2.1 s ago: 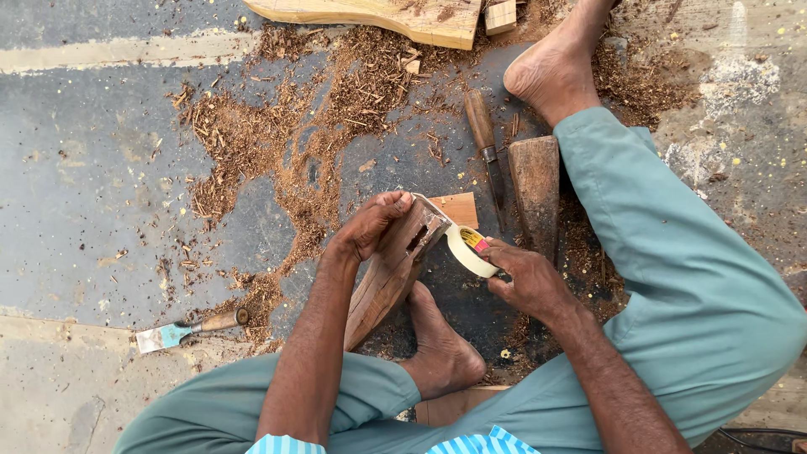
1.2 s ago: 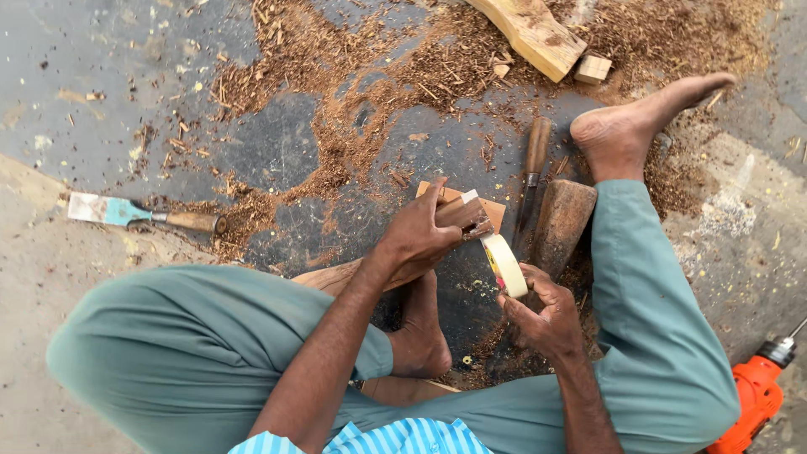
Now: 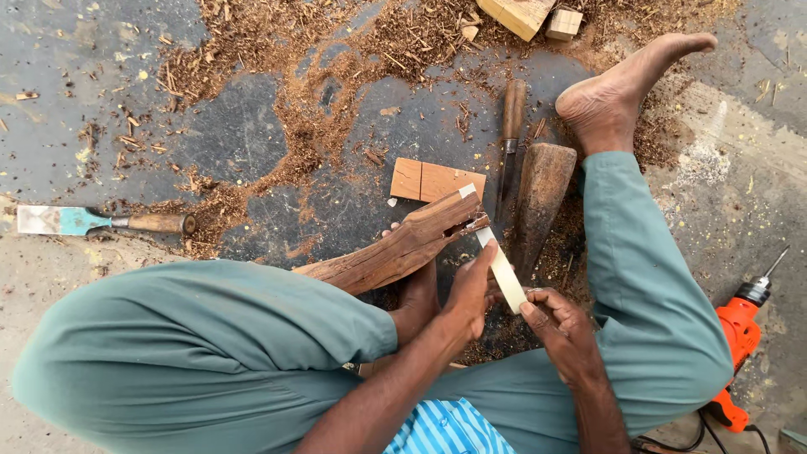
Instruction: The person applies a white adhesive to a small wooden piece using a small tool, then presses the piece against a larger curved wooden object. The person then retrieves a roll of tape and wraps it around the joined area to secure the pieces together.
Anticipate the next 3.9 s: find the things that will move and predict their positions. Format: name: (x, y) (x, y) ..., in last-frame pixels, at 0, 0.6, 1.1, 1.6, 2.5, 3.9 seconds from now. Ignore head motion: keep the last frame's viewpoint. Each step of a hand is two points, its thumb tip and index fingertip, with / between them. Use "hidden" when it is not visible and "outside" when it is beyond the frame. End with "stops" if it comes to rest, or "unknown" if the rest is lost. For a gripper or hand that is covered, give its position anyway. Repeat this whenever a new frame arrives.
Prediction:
roll of masking tape: (509, 285) (508, 291) (524, 315) (514, 338) (495, 347) hidden
left hand: (489, 247)/(500, 259) (487, 251)/(498, 253) (498, 262)/(519, 275) (496, 276)/(509, 286) (499, 288)/(499, 299) (485, 254)/(494, 285)
right hand: (527, 312)/(520, 301) (511, 319)/(512, 308) (536, 330)/(522, 323) (536, 350)/(532, 349) (497, 310)/(498, 311) (505, 262)/(503, 249)

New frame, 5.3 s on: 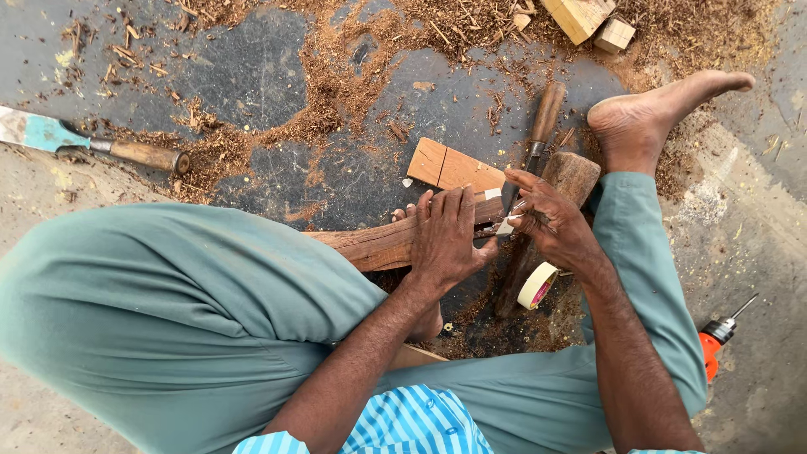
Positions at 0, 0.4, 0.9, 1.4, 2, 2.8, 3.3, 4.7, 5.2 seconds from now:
curved reddish-brown wooden leg: (391, 243) (397, 244) (396, 244) (395, 247) (375, 240) (346, 234) (338, 235) (328, 220) (329, 179)
left hand: (495, 246)/(467, 188) (506, 246)/(480, 190) (507, 232)/(475, 194) (506, 227)/(471, 197) (501, 220)/(479, 207) (485, 214)/(464, 215) (471, 207)/(456, 212) (412, 255)/(421, 187) (423, 197)/(416, 168)
right hand: (506, 222)/(511, 214) (506, 213)/(509, 202) (501, 206)/(505, 202) (497, 206)/(498, 205) (497, 207)/(506, 191) (494, 215)/(479, 212) (484, 223)/(464, 213) (510, 243)/(493, 252) (461, 223)/(484, 187)

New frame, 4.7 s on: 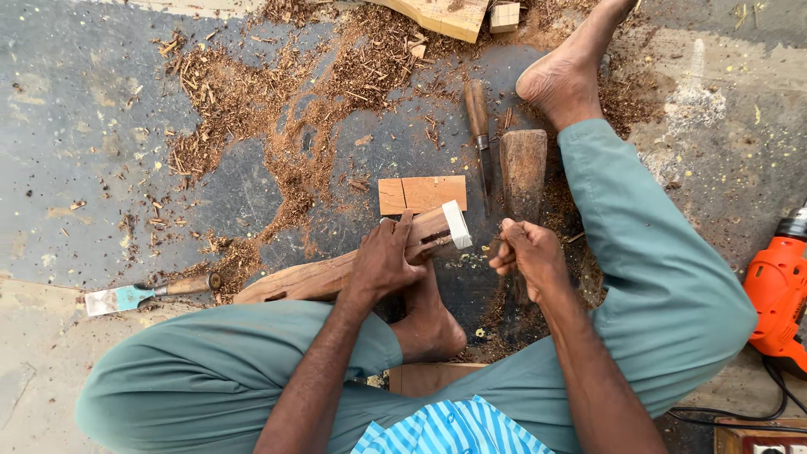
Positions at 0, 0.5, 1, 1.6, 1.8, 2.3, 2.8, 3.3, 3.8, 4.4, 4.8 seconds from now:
curved reddish-brown wooden leg: (343, 271) (331, 237) (327, 240) (329, 237) (329, 238) (329, 239) (328, 241) (327, 238) (334, 244) (354, 252) (356, 252)
left hand: (422, 272)/(405, 210) (410, 217)/(400, 194) (410, 215)/(406, 186) (407, 211)/(407, 184) (411, 212)/(407, 183) (415, 210)/(410, 187) (413, 210)/(409, 185) (411, 210)/(408, 187) (419, 235)/(397, 188) (467, 210)/(424, 152) (467, 202)/(429, 150)
right hand: (507, 223)/(501, 238) (439, 226)/(445, 187) (418, 220)/(418, 186) (472, 192)/(463, 160) (460, 193)/(445, 168) (439, 209)/(428, 175) (436, 216)/(419, 182) (433, 217)/(411, 183) (575, 226)/(586, 199) (555, 225)/(567, 213) (557, 230)/(572, 215)

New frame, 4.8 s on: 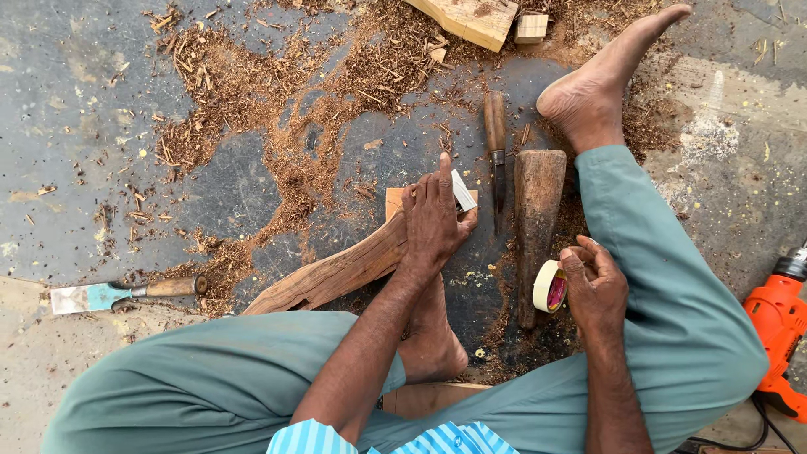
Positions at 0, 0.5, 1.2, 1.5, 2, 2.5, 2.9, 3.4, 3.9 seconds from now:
curved reddish-brown wooden leg: (358, 264) (357, 259) (389, 218) (398, 230) (398, 230) (398, 230) (395, 229) (410, 301) (403, 308)
roll of masking tape: (551, 286) (554, 290) (548, 275) (508, 232) (502, 237) (498, 253) (527, 245) (528, 226) (514, 214)
left hand: (473, 217)/(441, 162) (428, 263)/(387, 202) (401, 233)/(383, 199) (474, 233)/(461, 217) (442, 188)/(441, 195) (438, 182)/(451, 181) (408, 238)/(397, 188) (440, 312)/(464, 253) (455, 330)/(476, 262)
right hand: (565, 255)/(579, 239) (534, 303)/(572, 280) (522, 271)/(548, 237) (485, 249)/(509, 216) (502, 232)/(488, 201) (484, 245)/(475, 235) (499, 201)/(499, 186) (500, 222)/(491, 211) (521, 245)/(514, 236)

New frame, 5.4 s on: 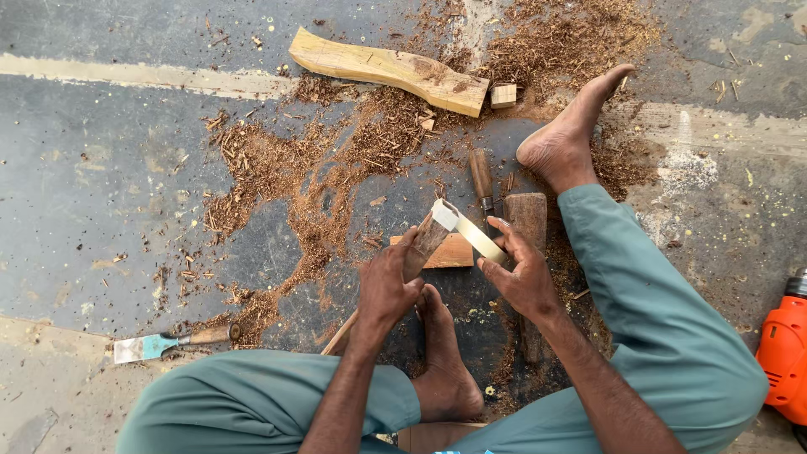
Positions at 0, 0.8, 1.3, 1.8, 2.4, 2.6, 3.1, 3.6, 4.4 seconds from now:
curved reddish-brown wooden leg: (393, 275) (409, 306) (408, 305) (411, 299) stops
roll of masking tape: (484, 243) (533, 273) (541, 267) (546, 286) (552, 304) (553, 316) (544, 315) (552, 313) (566, 311)
left hand: (420, 284)/(411, 227) (452, 283)/(447, 245) (476, 284)/(441, 239) (505, 276)/(478, 255) (518, 259)/(515, 259) (512, 270)/(513, 269) (522, 277)/(525, 273) (522, 270)/(523, 270) (522, 262)/(529, 283)
right hand: (483, 263)/(493, 220) (549, 279)/(551, 290) (554, 264)/(551, 275) (566, 282)/(560, 290) (574, 294)/(562, 298) (584, 315)/(573, 314) (532, 288)/(537, 273) (527, 287)/(534, 284) (524, 267)/(512, 255)

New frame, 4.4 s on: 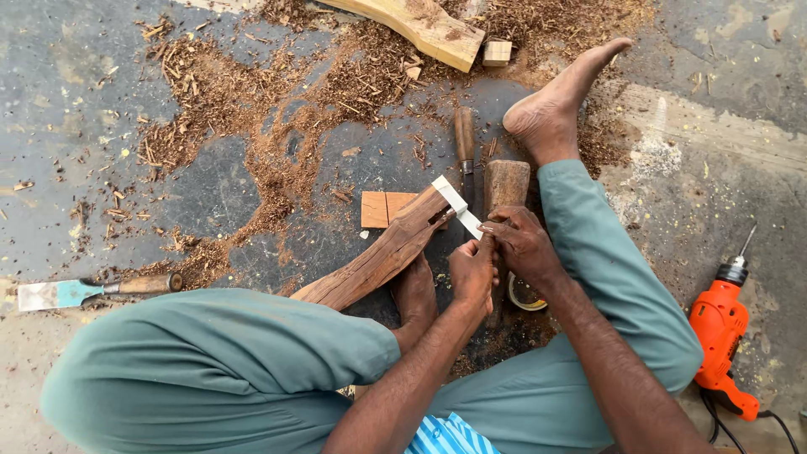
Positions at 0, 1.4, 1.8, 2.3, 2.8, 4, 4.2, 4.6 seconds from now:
curved reddish-brown wooden leg: (378, 259) (381, 262) (359, 262) (354, 261) (319, 254) (324, 263) stops
left hand: (492, 233)/(496, 254) (480, 220)/(425, 176) (487, 229)/(439, 177) (458, 226)/(423, 171) (420, 193)/(406, 177) (400, 205)/(388, 176) (397, 210)/(387, 177) (404, 258)/(382, 200)
right hand: (494, 238)/(485, 225) (449, 182)/(447, 176) (425, 147)/(418, 163) (456, 199)/(453, 194) (444, 197)/(428, 198) (444, 207)/(426, 203) (453, 185)/(431, 206) (456, 212)/(440, 211)

